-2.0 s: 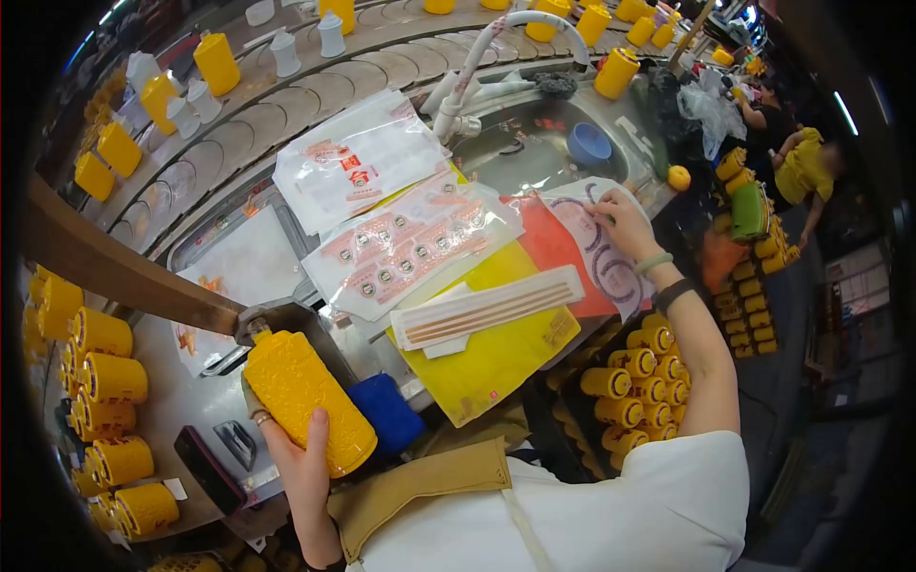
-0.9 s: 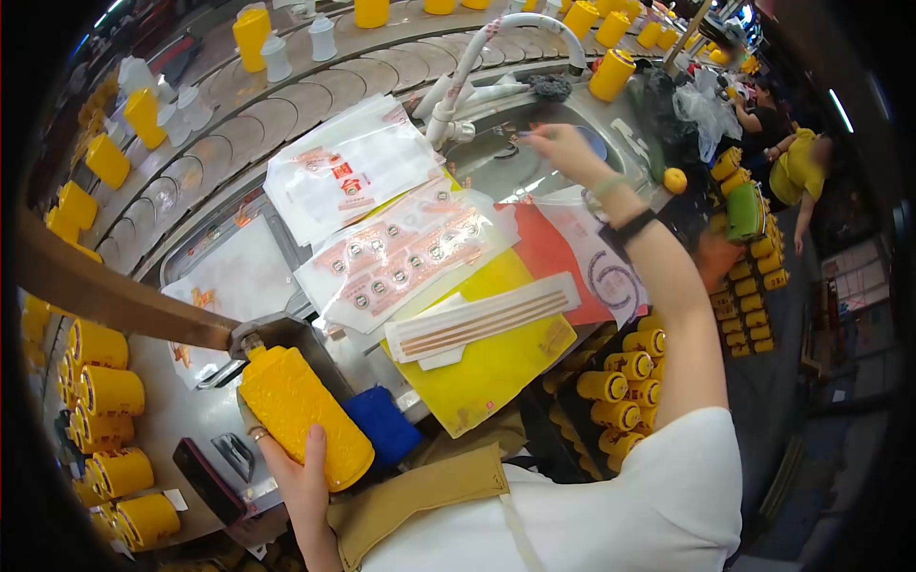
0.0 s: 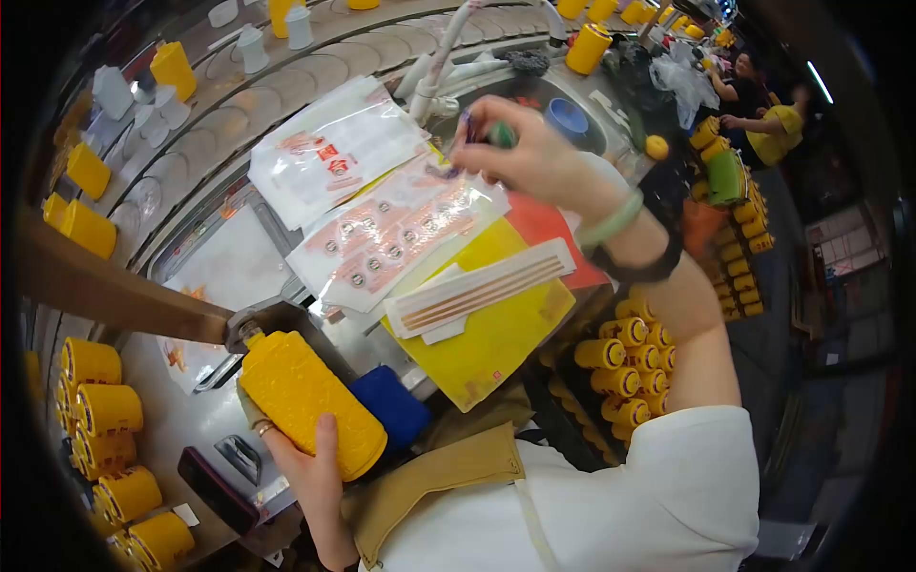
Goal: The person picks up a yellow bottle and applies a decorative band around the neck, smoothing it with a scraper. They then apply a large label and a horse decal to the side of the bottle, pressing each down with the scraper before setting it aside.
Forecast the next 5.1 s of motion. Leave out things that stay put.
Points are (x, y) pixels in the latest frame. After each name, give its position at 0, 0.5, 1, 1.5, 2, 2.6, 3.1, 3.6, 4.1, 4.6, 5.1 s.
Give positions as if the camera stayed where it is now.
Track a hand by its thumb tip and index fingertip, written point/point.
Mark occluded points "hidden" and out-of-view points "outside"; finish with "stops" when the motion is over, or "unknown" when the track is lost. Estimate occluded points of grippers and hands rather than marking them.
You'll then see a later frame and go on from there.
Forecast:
yellow embossed bottle: (309, 403) (303, 402) (295, 404) (293, 399) (279, 394) (280, 392) (279, 398) (279, 396) (282, 400) (274, 401) (288, 403)
purple patterned band decal: (464, 147) (276, 281) (261, 273) (228, 300) (260, 299) (262, 304) (257, 353) (256, 352) (251, 358) (251, 356) (262, 356)
small green scraper: (502, 136) (319, 293) (302, 285) (264, 298) (294, 284) (292, 291) (351, 278) (311, 338) (301, 345) (311, 327) (327, 320)
left hand: (310, 415)/(264, 394) (317, 416)/(251, 382) (324, 408)/(244, 368) (333, 401)/(236, 374) (320, 392)/(235, 365) (310, 390)/(242, 361) (305, 400)/(227, 370) (310, 394)/(241, 362) (311, 396)/(240, 363) (295, 405)/(228, 371) (299, 418)/(241, 372)
right hand: (454, 159)/(459, 145) (289, 317)/(260, 245) (273, 318)/(250, 226) (243, 344)/(208, 246) (272, 319)/(249, 251) (272, 324)/(252, 251) (333, 301)/(333, 288) (283, 352)/(266, 342) (277, 359)/(255, 349) (280, 341)/(267, 330) (297, 336)/(282, 329)

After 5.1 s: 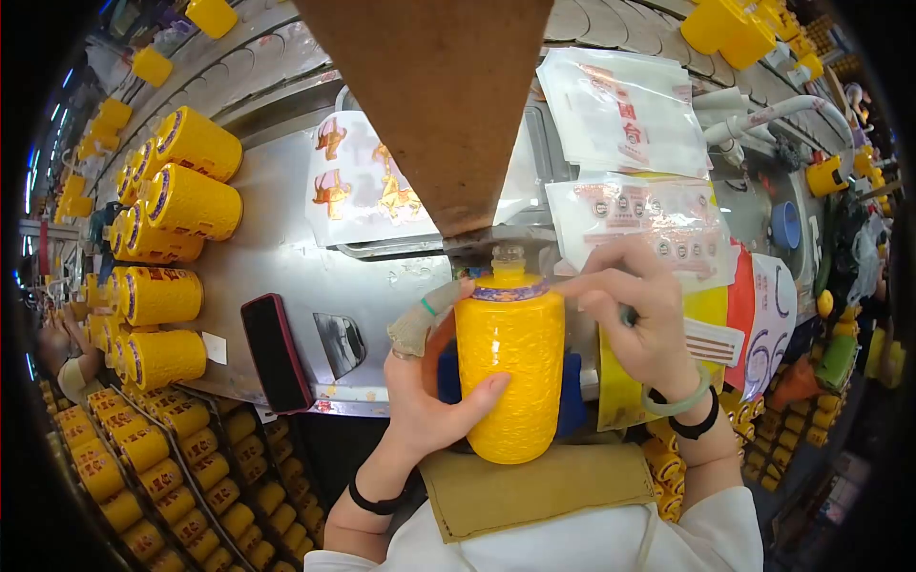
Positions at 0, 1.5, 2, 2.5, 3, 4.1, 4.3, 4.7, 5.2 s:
purple patterned band decal: (510, 293) (511, 294) (513, 292) (515, 294) (519, 293) (523, 293) stops
small green scraper: (628, 315) (613, 322) (633, 317) (613, 342) (609, 341) (608, 344) (608, 344) (608, 343) (626, 343)
left hand: (509, 385)/(461, 290) (542, 381)/(490, 297) (524, 377)/(477, 291) (527, 377)/(489, 300) (528, 376)/(497, 303) (527, 377)/(508, 304) (528, 376)/(509, 305) (531, 377)/(512, 295) (475, 377)/(468, 277)
right hand: (574, 303)/(560, 283) (558, 311)/(544, 290) (575, 299)/(569, 286) (562, 324)/(547, 293) (559, 325)/(544, 290) (554, 325)/(542, 291) (556, 326)/(543, 291) (559, 324)/(544, 291) (581, 321)/(565, 274)

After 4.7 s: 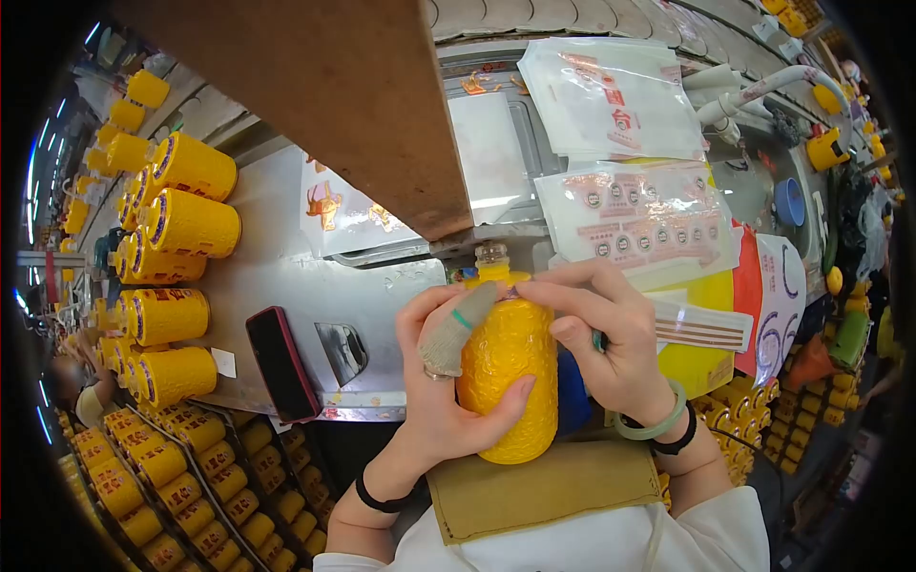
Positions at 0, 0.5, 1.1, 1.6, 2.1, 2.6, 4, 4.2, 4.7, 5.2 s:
small green scraper: (598, 339) (617, 338) (563, 420) (554, 449) (596, 366) (608, 396) (556, 465) (559, 427) (547, 472) (572, 433)
left hand: (524, 377)/(496, 295) (457, 381)/(451, 279) (350, 325)/(449, 272) (359, 311)/(467, 269) (473, 357)/(468, 288) (434, 347)/(471, 287) (436, 319)/(461, 260) (435, 317)/(462, 262) (445, 322)/(485, 271) (358, 304)/(457, 298)
right hand: (546, 322)/(528, 289) (568, 318)/(549, 271) (515, 446)/(558, 331) (550, 427)/(546, 360) (532, 373)/(542, 287) (545, 424)/(570, 315) (557, 441)/(546, 371) (552, 417)/(562, 336) (559, 426)/(543, 369) (536, 435)/(571, 346)

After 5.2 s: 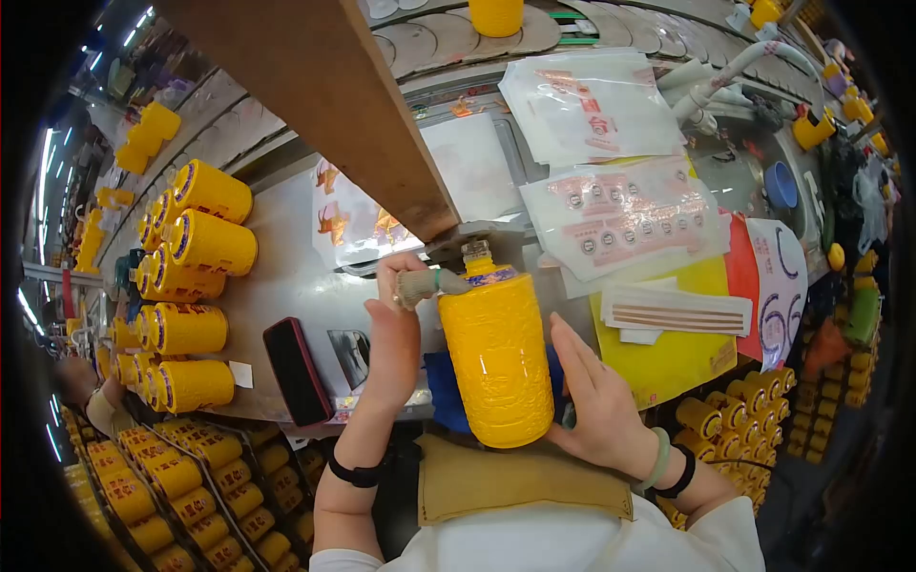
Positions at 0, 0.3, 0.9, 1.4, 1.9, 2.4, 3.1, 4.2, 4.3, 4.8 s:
thin gold strip decal: hidden hidden hidden hidden hidden (640, 289) (625, 340) (524, 437) stops
small green scraper: (568, 415) (554, 416) (551, 420) (548, 423) (679, 289) (681, 280) (685, 357) (591, 454) (593, 448) (597, 443)
left hand: (360, 289)/(449, 289) (379, 285)/(471, 281) (407, 292)/(465, 259) (521, 328)/(481, 279) (480, 386)/(447, 317) (517, 424)/(443, 361) (501, 417)/(463, 377) (501, 438)/(452, 373) stops
right hand: (535, 422)/(558, 328) (547, 412)/(544, 321) (553, 404)/(553, 319) (553, 409)/(539, 329) (654, 298)/(667, 283) (656, 284)/(655, 280) (646, 341)/(639, 336) (541, 436)/(536, 434) (545, 432)/(546, 424) (545, 436)/(557, 425)

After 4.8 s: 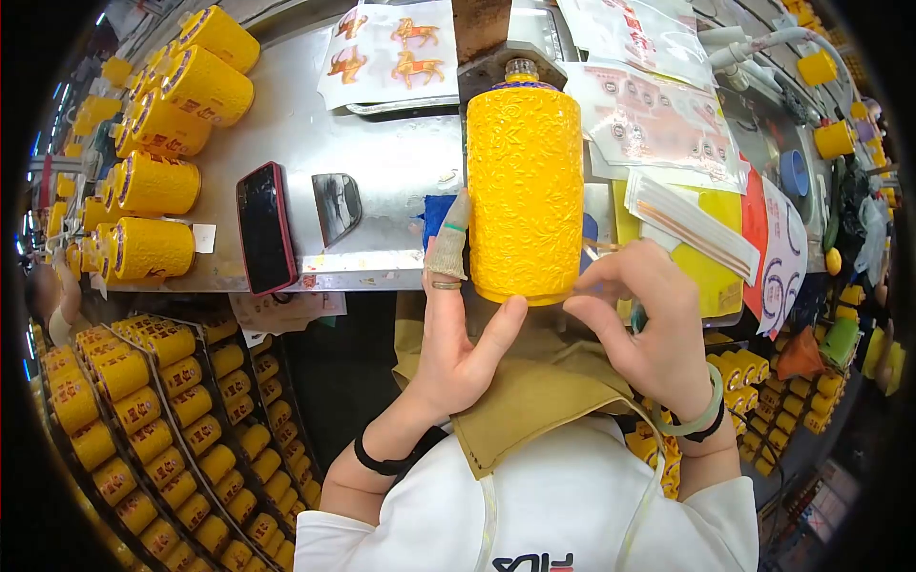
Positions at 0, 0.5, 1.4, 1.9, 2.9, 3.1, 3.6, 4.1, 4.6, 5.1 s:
thin gold strip decal: (552, 299) (529, 323) (534, 302) (530, 301) (548, 302) (550, 302) (545, 301) (543, 302) (552, 301) (559, 300)
small green scraper: (637, 317) (628, 339) (626, 315) (626, 314) (636, 310) (644, 307) stops
left hand: (519, 304)/(464, 209) (492, 307)/(459, 215) unknown
right hand: (572, 302)/(590, 287) (552, 330)/(563, 325) (561, 304)/(571, 306) (562, 305)/(569, 306) (574, 305)/(580, 305) (584, 300)/(589, 301) stops

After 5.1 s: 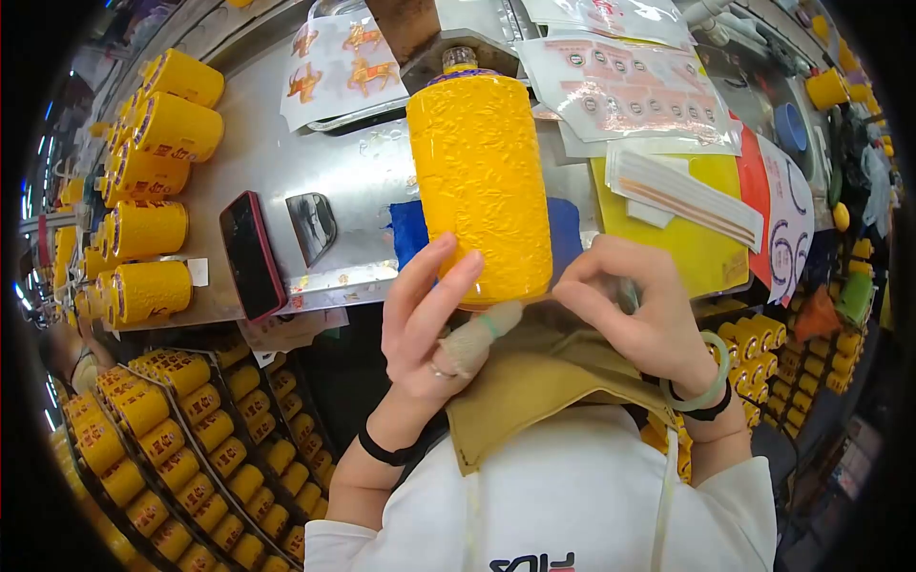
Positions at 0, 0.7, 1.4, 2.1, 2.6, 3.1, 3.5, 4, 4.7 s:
thin gold strip decal: (532, 300) (529, 300) (521, 303) (532, 299) (520, 302) (506, 305) (507, 306) (510, 305) (531, 297)
small green scraper: (627, 295) (627, 291) (624, 294) (625, 289) (614, 291) (598, 283) (596, 281) (596, 278) (606, 279)
left hand: (499, 306)/(515, 302) (492, 297)/(502, 293) (481, 295)/(471, 278) (494, 303)/(508, 299) (486, 306)/(491, 294) (480, 295)/(443, 262) (479, 297)/(446, 262) (481, 298)/(449, 263) (487, 308)/(510, 307)
right hand: (563, 297)/(568, 292) (563, 290)/(570, 286) (560, 298)/(566, 290) (560, 289)/(568, 286) (546, 294)/(566, 290) (532, 294)/(550, 271) (529, 296)/(549, 268) (531, 293)/(547, 267) (562, 258)/(555, 268)

